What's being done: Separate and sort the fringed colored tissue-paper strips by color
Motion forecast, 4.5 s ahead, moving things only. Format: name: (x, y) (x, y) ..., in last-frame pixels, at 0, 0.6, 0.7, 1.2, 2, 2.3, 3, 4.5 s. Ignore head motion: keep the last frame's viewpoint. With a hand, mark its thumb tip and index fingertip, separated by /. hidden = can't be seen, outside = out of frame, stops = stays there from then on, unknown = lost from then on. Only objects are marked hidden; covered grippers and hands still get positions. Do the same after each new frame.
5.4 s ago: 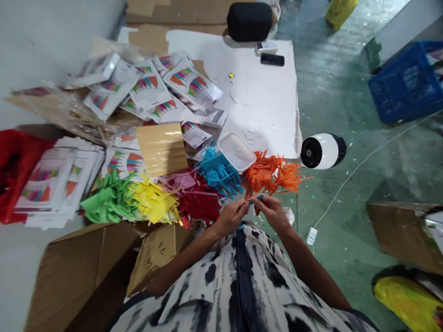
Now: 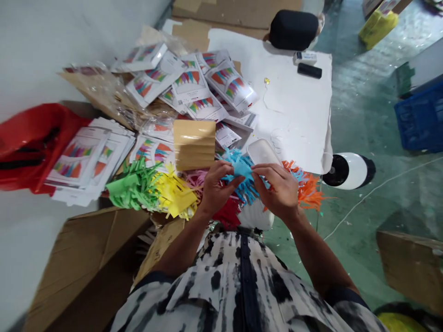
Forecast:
light blue fringed tissue sheet: (240, 170) (277, 266) (281, 293) (262, 237) (263, 222) (259, 220) (259, 220) (265, 220)
left hand: (244, 179)/(235, 180) (268, 264)/(277, 261) (259, 289)/(277, 288) (246, 240)/(243, 224) (257, 238)/(266, 227) (248, 229)/(253, 225) (250, 218)/(247, 219) (260, 228)/(266, 222)
right hand: (253, 176)/(248, 177) (288, 262)/(284, 254) (295, 280)/(295, 269) (280, 234)/(276, 219) (266, 240)/(260, 226) (271, 231)/(264, 226) (269, 217)/(269, 221) (271, 230)/(268, 226)

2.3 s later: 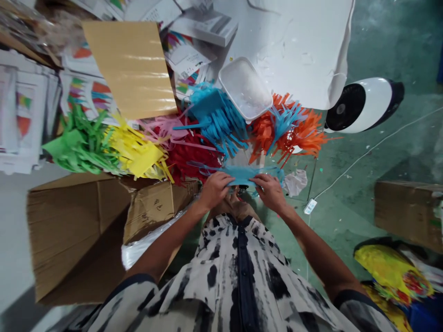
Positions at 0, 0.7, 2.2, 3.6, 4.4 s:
left hand: (230, 185)/(236, 179) (232, 173)/(228, 174) (243, 182)/(250, 175) (235, 169)/(233, 172) (221, 179)/(229, 174)
right hand: (256, 184)/(249, 180) (254, 170)/(255, 175) (256, 183)/(253, 179) (256, 166)/(259, 171) (262, 180)/(253, 173)

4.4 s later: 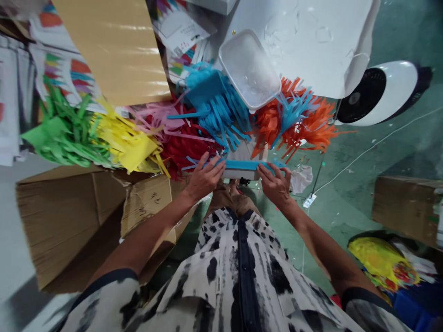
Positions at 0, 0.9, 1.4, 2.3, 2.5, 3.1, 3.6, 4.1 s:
left hand: (220, 174)/(229, 169) (240, 167)/(241, 167) (236, 161)/(234, 160) (243, 165)/(243, 165) (242, 165)/(242, 165) (237, 160)/(233, 162) (237, 168)/(244, 164) (240, 165)/(241, 165)
right hand: (264, 177)/(254, 168) (255, 166)/(254, 168) (257, 161)/(257, 162) (258, 166)/(254, 162) (252, 164)/(251, 165) (256, 158)/(258, 161) (259, 160)/(256, 159) (253, 162)/(250, 163)

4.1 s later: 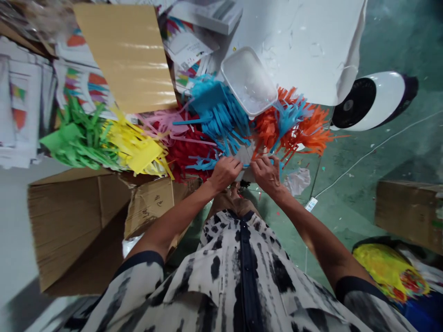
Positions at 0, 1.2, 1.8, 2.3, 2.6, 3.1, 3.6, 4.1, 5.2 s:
light blue fringed tissue sheet: (246, 166) (232, 149) (230, 133) (215, 135) (213, 131) (214, 129) (230, 131) (236, 149) (251, 174)
left hand: (240, 168)/(241, 168) (245, 135)/(238, 139) (244, 116)/(237, 122) (223, 108)/(217, 116) (216, 103)/(216, 108) (217, 101)/(216, 106) (241, 114)/(239, 119) (257, 143)/(255, 145) (275, 175)/(269, 181)
right hand: (252, 165)/(250, 166) (244, 129)/(241, 127) (247, 111)/(244, 110) (245, 90)/(242, 93) (254, 92)/(252, 98) (246, 89)/(245, 94) (245, 110)/(250, 99) (257, 141)/(258, 136) (273, 165)/(271, 167)

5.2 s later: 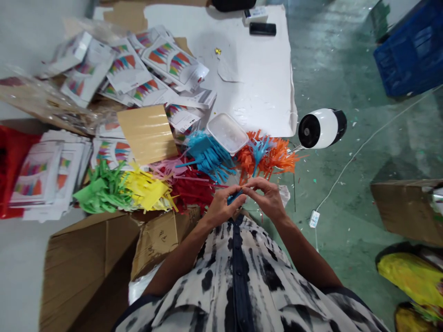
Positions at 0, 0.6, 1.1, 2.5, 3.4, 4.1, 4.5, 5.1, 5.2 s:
light blue fringed tissue sheet: (235, 196) (234, 201) (259, 152) (255, 151) stops
yellow fringed tissue stack: (147, 189) (147, 189) (147, 189) (143, 186) (120, 192) stops
left hand: (246, 195)/(245, 200) (236, 195)/(238, 202) (221, 195)/(223, 200) (158, 201)/(157, 187) (164, 201)/(172, 191) (156, 208)/(160, 207) (184, 216)/(188, 215) (195, 200)/(194, 190) (192, 200)/(193, 189)
right hand: (243, 189)/(244, 189) (235, 190)/(233, 195) (274, 155)/(271, 149) (279, 197)/(279, 189) (199, 196)/(197, 195) (200, 195)/(195, 193) (196, 196)/(198, 198) (225, 194)/(221, 191) (251, 195)/(250, 190)

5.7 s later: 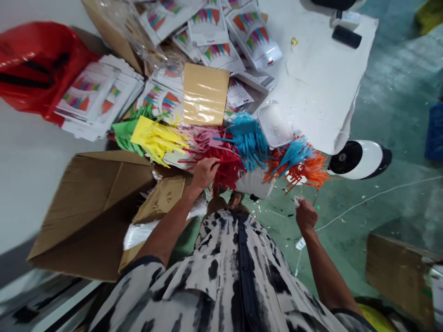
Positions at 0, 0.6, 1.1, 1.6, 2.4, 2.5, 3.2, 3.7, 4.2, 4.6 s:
red fringed tissue sheet: (226, 167) (226, 167) (226, 168) (226, 165) (220, 165) (225, 167) (223, 173) (221, 169) (223, 155) (229, 147)
left hand: (218, 165)/(221, 162) (220, 165)/(222, 163) (208, 150)/(211, 148) (206, 148)/(207, 146) (203, 164)/(208, 173) (199, 147)/(202, 161) (214, 157)/(214, 156) (210, 143)/(209, 147) (188, 131)/(195, 135) (207, 123)/(213, 127)
right hand: (301, 198)/(299, 206) (263, 177)/(262, 176) (222, 153)/(224, 155) (221, 146)/(222, 148) (224, 151)/(221, 149) (224, 151)/(221, 150) (221, 155)/(219, 154) (221, 151)/(220, 149) (231, 128)/(228, 126) (234, 117)/(229, 114)

